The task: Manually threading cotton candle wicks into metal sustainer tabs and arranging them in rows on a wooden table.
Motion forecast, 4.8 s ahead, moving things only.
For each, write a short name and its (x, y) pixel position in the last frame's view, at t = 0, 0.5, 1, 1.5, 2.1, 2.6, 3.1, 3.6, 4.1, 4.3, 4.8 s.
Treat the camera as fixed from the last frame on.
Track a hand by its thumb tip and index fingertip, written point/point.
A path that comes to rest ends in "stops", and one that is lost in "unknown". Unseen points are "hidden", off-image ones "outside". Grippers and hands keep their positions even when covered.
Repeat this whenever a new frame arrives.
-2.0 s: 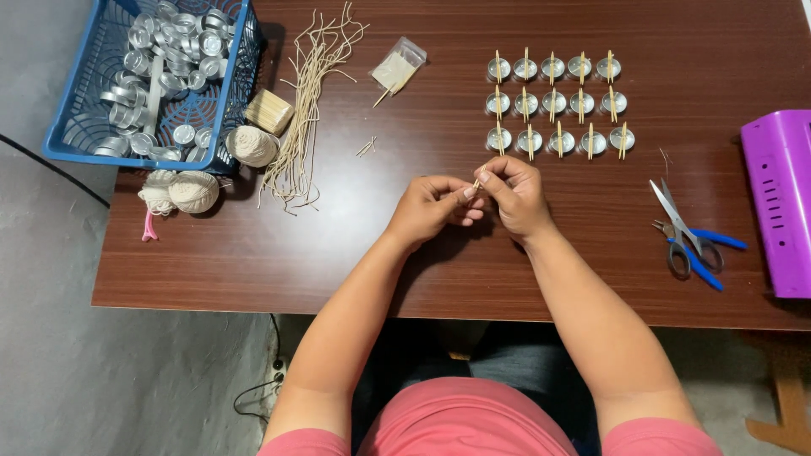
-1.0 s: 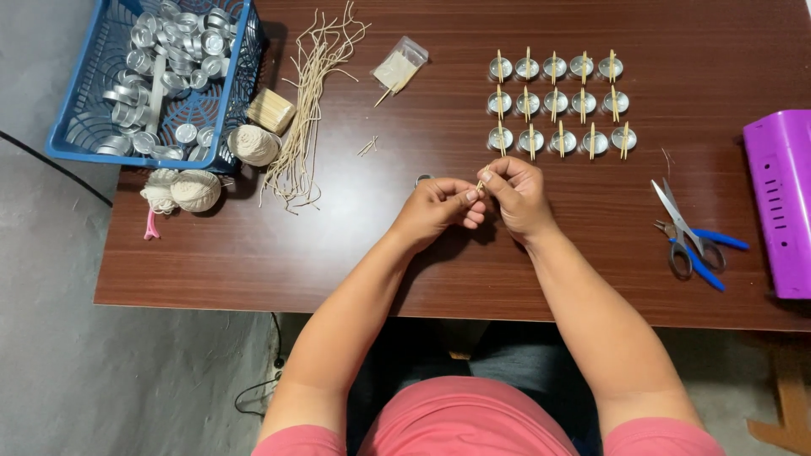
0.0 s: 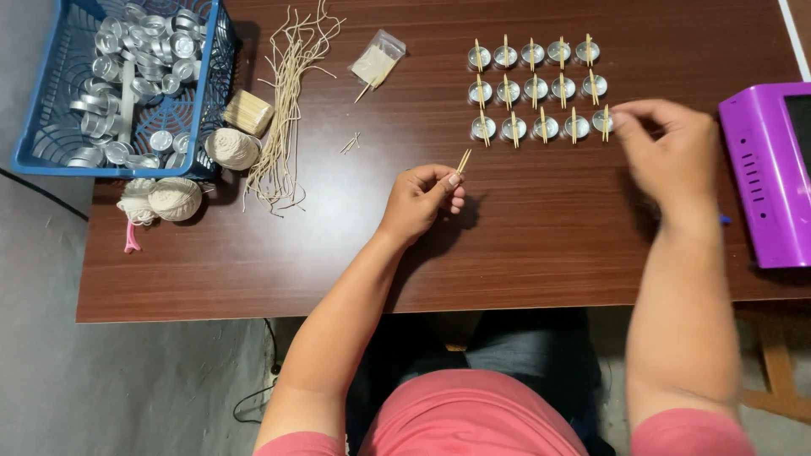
right hand: (618, 116)/(616, 110) (656, 139)/(657, 149) (671, 125)/(666, 139) (663, 148)/(667, 156) (671, 143)/(656, 138) (679, 134)/(661, 129) (657, 129)/(656, 134) (667, 125)/(658, 139) (656, 120)/(661, 134) (660, 127)/(660, 139) (683, 132)/(668, 133)

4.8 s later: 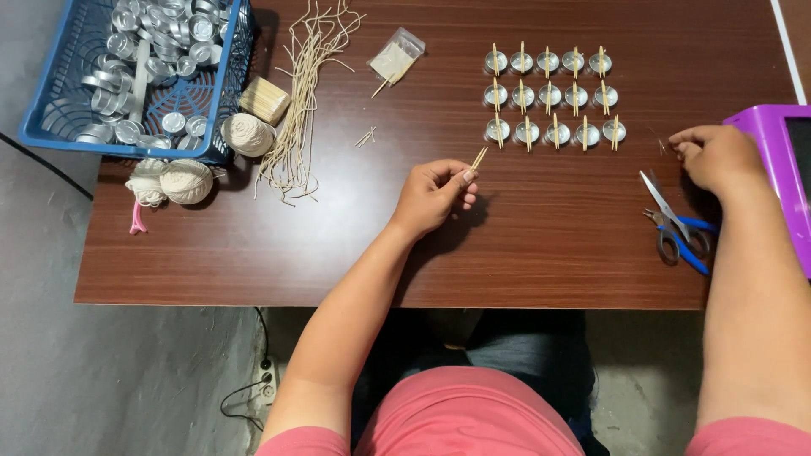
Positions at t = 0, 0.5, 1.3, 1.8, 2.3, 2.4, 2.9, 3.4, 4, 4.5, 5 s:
pair of wooden toothpicks: (476, 162) (475, 163) (476, 164) (476, 165) (477, 165) (477, 164) (477, 164) (477, 163) (478, 165) (478, 165) (498, 199)
left hand: (471, 173)/(476, 179) (470, 172)/(474, 180) (470, 174)/(473, 182) (471, 174)/(474, 182) (472, 174)/(476, 182) (471, 175)/(474, 182) (472, 174)/(476, 182) (471, 174)/(475, 182) (468, 175)/(475, 176) (471, 177)/(478, 178) (489, 207)/(494, 210)
right hand: (687, 144)/(672, 145) (697, 184)/(672, 158) (681, 175)/(678, 172) (676, 176)/(666, 161) (675, 177)/(665, 160) (675, 176)/(663, 159) (677, 182)/(652, 165) (643, 176)/(636, 161) (502, 309)/(508, 278) (518, 314)/(517, 309) (520, 192)/(514, 185)

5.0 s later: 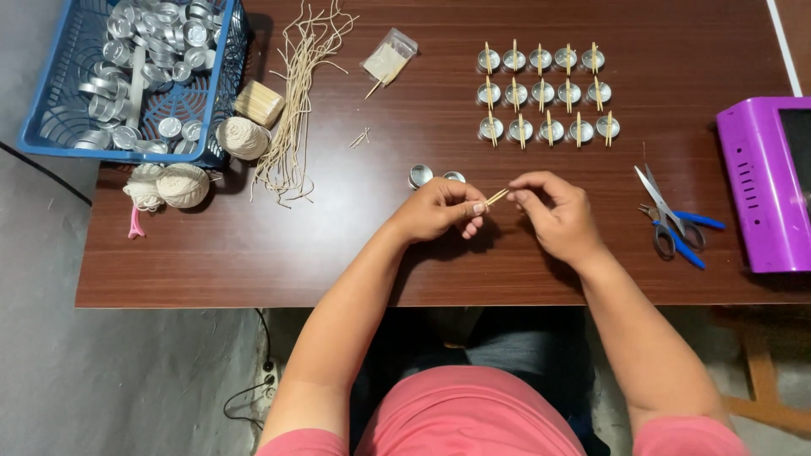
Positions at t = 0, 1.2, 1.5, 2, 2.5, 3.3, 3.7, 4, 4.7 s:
left hand: (485, 207)/(489, 210) (487, 213)/(488, 217) (485, 211)/(487, 215) (485, 210)/(486, 215) (488, 215)/(488, 220) (486, 212)/(488, 214) (485, 204)/(492, 198) stops
right hand: (515, 191)/(508, 185) (493, 210)/(490, 206) (489, 210)/(489, 203) (491, 207)/(486, 200) (495, 220)/(489, 208) (491, 207)/(492, 205) (491, 199)/(495, 202) (492, 196)/(499, 200) (502, 189)/(497, 192)

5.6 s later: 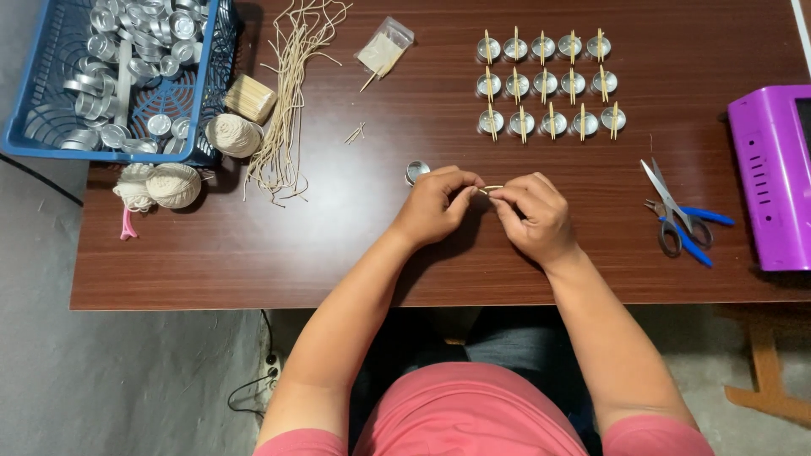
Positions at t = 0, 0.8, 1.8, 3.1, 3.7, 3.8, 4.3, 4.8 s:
pair of wooden toothpicks: (489, 189) (501, 213) (493, 182) (496, 203) (494, 191) (493, 192) stops
left hand: (476, 190)/(482, 185) (487, 207)/(495, 210) (478, 182)/(486, 179) (486, 201)/(495, 200) (483, 194)/(487, 192) stops

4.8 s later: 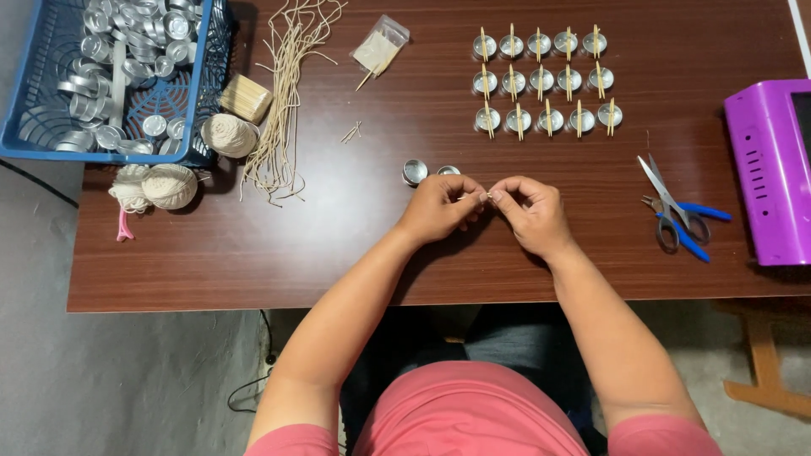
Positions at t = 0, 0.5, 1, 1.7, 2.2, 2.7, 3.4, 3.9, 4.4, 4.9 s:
right hand: (492, 190)/(489, 190) (492, 188)/(488, 191) (491, 193)/(488, 186) (490, 194)/(488, 190) (503, 196)/(503, 179) (494, 197)/(496, 189) (494, 191)/(493, 193) (497, 191)/(499, 180) (507, 184)/(505, 191) (504, 185)/(503, 193)

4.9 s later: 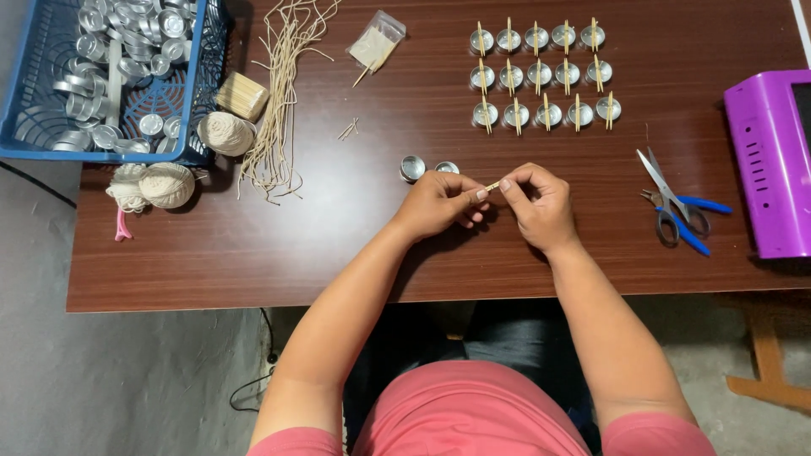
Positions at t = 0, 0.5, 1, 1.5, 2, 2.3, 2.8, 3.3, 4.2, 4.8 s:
pair of wooden toothpicks: (492, 186) (491, 189) (490, 189) (505, 174) (491, 179) (491, 182) (494, 181) (499, 190) stops
left hand: (486, 194)/(490, 192) (484, 195)/(487, 196) (485, 195)/(489, 193) (421, 158)/(411, 149) (436, 193)/(433, 142) (484, 203)/(478, 182) (480, 191)/(482, 190) (484, 199)/(489, 198) (483, 201)/(486, 204) (482, 202)/(484, 205)
right hand: (503, 179)/(502, 188) (499, 183)/(498, 191) (495, 184)/(496, 192) (528, 168)/(525, 174) (513, 170)/(508, 177) (504, 173)/(501, 179) (505, 182)/(501, 172) (502, 190)/(499, 184) (494, 193)/(493, 188) (491, 198)/(490, 192)

